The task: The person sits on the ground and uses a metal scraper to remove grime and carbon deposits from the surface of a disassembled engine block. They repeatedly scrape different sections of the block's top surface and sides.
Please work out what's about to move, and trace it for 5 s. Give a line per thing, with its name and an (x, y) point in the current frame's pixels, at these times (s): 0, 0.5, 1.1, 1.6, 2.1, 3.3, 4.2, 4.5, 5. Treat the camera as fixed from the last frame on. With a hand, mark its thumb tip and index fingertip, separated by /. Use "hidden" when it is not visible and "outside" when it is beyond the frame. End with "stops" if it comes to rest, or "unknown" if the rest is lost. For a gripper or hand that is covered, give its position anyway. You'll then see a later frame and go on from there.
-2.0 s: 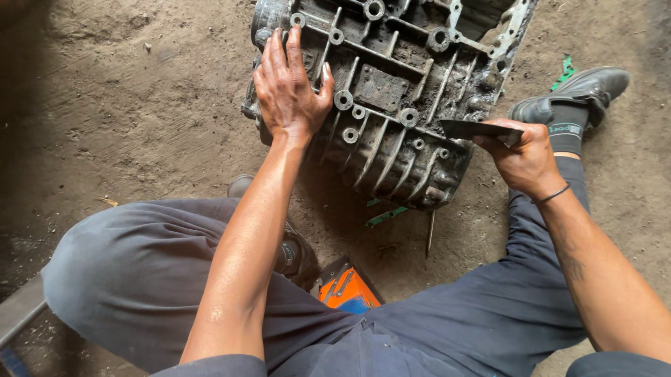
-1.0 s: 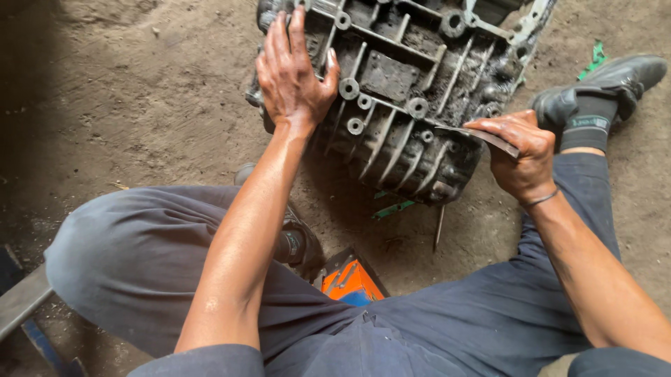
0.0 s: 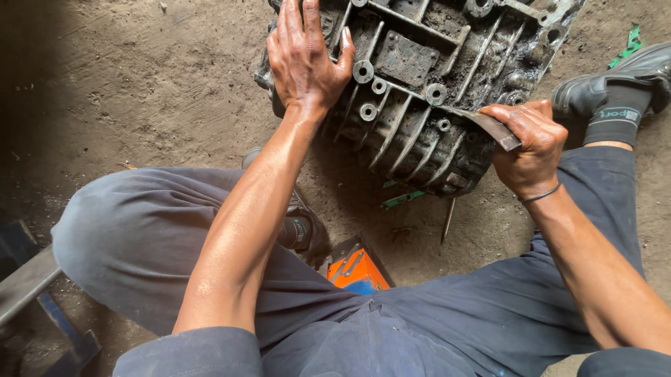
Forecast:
flat metal scraper: (484, 124) (475, 115) (456, 114) (491, 113) (472, 123) (530, 114) (572, 87) (563, 102) (547, 114)
left hand: (343, 31)/outside (343, 31)/outside (341, 32)/outside (342, 32)/outside (344, 30)/outside (343, 32)/outside (358, 32)/outside (357, 36)/outside (356, 42)/outside
right hand: (487, 116)/(486, 116) (482, 111)/(479, 109) (467, 119)/(467, 105) (492, 119)/(491, 108) (472, 119)/(474, 112) (519, 129)/(528, 126) (559, 100)/(562, 89) (548, 118)/(554, 113) (531, 129)/(536, 123)

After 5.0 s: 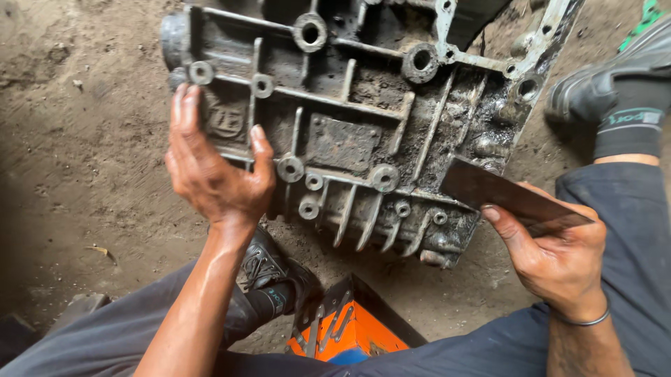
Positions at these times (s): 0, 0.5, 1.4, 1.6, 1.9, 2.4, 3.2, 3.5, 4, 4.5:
flat metal scraper: (511, 196) (440, 203) (467, 232) (501, 172) (455, 184) (450, 199) (471, 191) (462, 182) (464, 207) (456, 205)
left hand: (252, 132)/(190, 97) (246, 135)/(176, 96) (246, 142)/(175, 104) (246, 142)/(177, 104) (247, 141)/(177, 102) stops
right hand: (491, 216)/(497, 207) (468, 225)/(443, 207) (453, 223)/(467, 216) (479, 206)/(493, 210) (457, 208)/(455, 189) (454, 219)/(452, 205) (451, 213)/(457, 205) (460, 181)/(460, 178) (452, 221)/(458, 212) (448, 213)/(444, 204)

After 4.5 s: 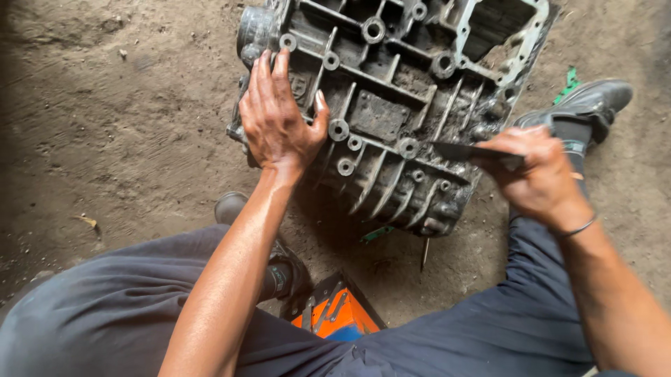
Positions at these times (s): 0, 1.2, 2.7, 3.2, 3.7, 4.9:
flat metal scraper: (477, 155) (436, 172) (464, 166) (444, 160) (462, 157) (485, 156)
right hand: (470, 162)/(468, 154) (442, 170)/(440, 159) (454, 171)/(455, 167) (448, 159)/(442, 156) (458, 164)/(457, 163) (478, 155)/(478, 154)

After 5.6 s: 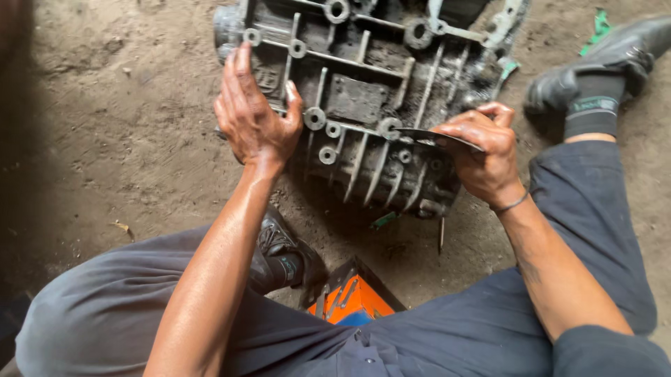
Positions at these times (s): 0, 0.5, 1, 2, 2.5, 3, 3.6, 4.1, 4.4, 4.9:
flat metal scraper: (440, 139) (471, 131) (446, 139) (445, 128) (451, 108) (424, 139) (387, 175) (435, 122) (421, 128) (462, 114)
left hand: (285, 86)/(240, 42) (285, 86)/(240, 42) (287, 86)/(241, 43) (280, 86)/(233, 45) (278, 83)/(226, 40) stops
right hand: (441, 139)/(439, 137) (457, 131)/(458, 125) (444, 142)/(448, 135) (439, 142)/(448, 129) (438, 131)/(476, 134) (426, 144)/(427, 135) (409, 170)/(400, 148) (427, 138)/(430, 129) (425, 135)/(423, 133) (445, 128)/(457, 127)

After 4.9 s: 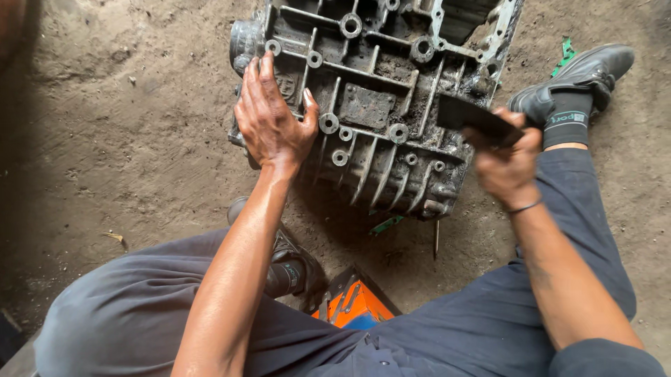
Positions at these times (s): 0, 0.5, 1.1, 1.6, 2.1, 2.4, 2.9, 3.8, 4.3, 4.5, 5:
flat metal scraper: (477, 119) (449, 130) (484, 117) (473, 120) (442, 150) (448, 143) (451, 140) (428, 153) (443, 136) (433, 151) (436, 145)
right hand: (462, 133)/(473, 132) (450, 138)/(456, 137) (460, 130)/(458, 125) (463, 125)/(459, 123) (457, 130)/(441, 137) (441, 136)/(435, 140) (444, 132)/(436, 132) (438, 133)/(431, 139) (439, 131)/(432, 132) (445, 126)/(440, 132) (446, 128)/(432, 139)

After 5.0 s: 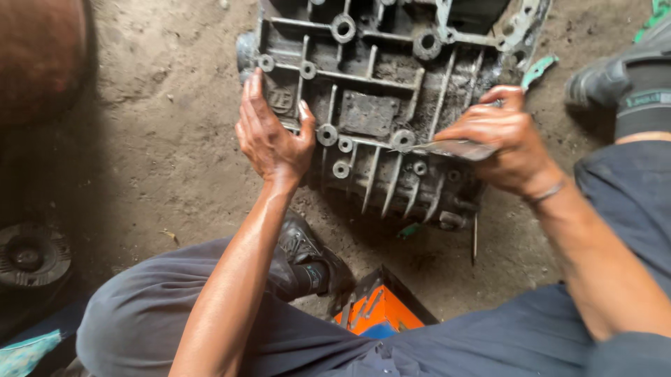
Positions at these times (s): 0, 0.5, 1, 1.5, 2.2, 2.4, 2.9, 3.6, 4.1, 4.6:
flat metal scraper: (449, 150) (478, 125) (478, 123) (479, 132) (473, 136) (447, 142) (442, 148) (463, 139) (457, 105) (443, 147)
left hand: (300, 105)/(253, 70) (302, 103)/(253, 67) (299, 104)/(251, 66) (300, 102)/(250, 66) (300, 99)/(251, 63) (300, 96)/(251, 60) (410, 154)/(424, 121) (437, 129)/(436, 121) (433, 117)/(430, 107) (410, 127)/(425, 121)
right hand: (463, 129)/(444, 143) (461, 122)/(448, 131) (462, 125)/(448, 134) (462, 125)/(455, 127) (457, 124)/(449, 126) (449, 136)/(437, 136) (446, 144)/(441, 132) (471, 140)/(464, 129) (459, 119)/(454, 111) (443, 142)/(445, 129)

